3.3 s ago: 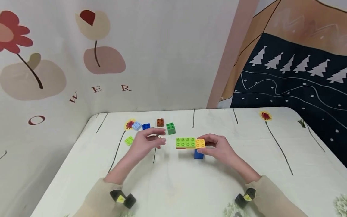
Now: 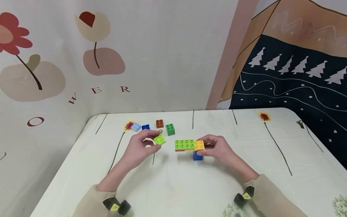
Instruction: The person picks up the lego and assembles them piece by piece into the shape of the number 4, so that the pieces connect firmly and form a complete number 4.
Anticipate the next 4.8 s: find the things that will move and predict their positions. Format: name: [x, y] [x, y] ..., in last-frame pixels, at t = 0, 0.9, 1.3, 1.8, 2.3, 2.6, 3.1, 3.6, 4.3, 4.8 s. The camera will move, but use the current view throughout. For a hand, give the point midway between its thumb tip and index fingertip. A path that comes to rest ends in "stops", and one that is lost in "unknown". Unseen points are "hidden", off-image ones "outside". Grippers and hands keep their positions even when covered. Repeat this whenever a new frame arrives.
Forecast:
small lime green square lego plate: [159, 140] [192, 139] [199, 143] stops
left hand: [155, 140] [189, 141] [195, 145] [195, 145] [195, 145] [195, 146] stops

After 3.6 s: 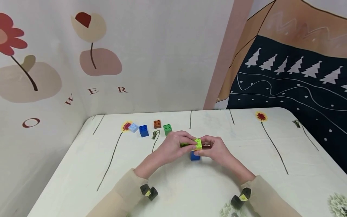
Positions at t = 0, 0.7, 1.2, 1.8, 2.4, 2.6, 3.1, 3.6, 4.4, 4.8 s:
dark blue square lego brick: [144, 131] [144, 131] [144, 131] [144, 131] [144, 131] [144, 131] [144, 131] [144, 131] [148, 133] [160, 131]
left hand: [192, 147] [192, 148] [192, 148] [166, 137] [135, 128] [136, 128] [139, 127] [138, 128] [144, 131] [155, 130]

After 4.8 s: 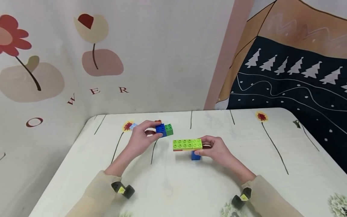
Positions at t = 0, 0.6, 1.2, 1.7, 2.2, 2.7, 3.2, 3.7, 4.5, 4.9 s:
dark blue square lego brick: [161, 130] [171, 132] [186, 134] [193, 139] [195, 139] stops
left hand: [156, 129] [167, 132] [183, 134] [189, 138] [192, 138] [193, 139] [194, 139] [195, 139] [193, 139] [174, 130]

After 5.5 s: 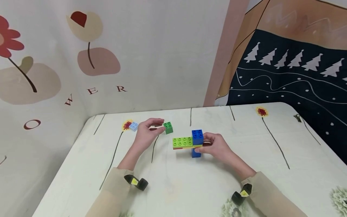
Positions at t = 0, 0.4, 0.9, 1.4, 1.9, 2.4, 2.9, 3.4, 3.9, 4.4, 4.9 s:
green square lego brick: [168, 127] [168, 127] [167, 127] [167, 129] [164, 131] [161, 133] [166, 137] [171, 139] stops
left hand: [159, 125] [161, 125] [164, 127] [163, 129] [161, 131] [159, 133] [164, 137] [169, 139] stops

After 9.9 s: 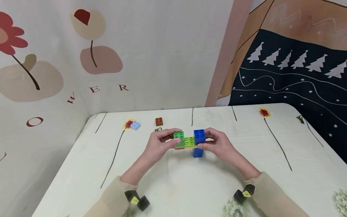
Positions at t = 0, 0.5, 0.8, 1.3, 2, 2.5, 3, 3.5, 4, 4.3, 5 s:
brown square lego plate: [159, 122] [159, 122] [159, 122] [159, 122] [159, 122] [159, 122] [159, 122] [159, 122] [158, 124] [156, 126] [168, 123]
left hand: [176, 136] [176, 136] [175, 135] [164, 129] [152, 121] [153, 118] [154, 119] [155, 121] [154, 124] [152, 125] [164, 122]

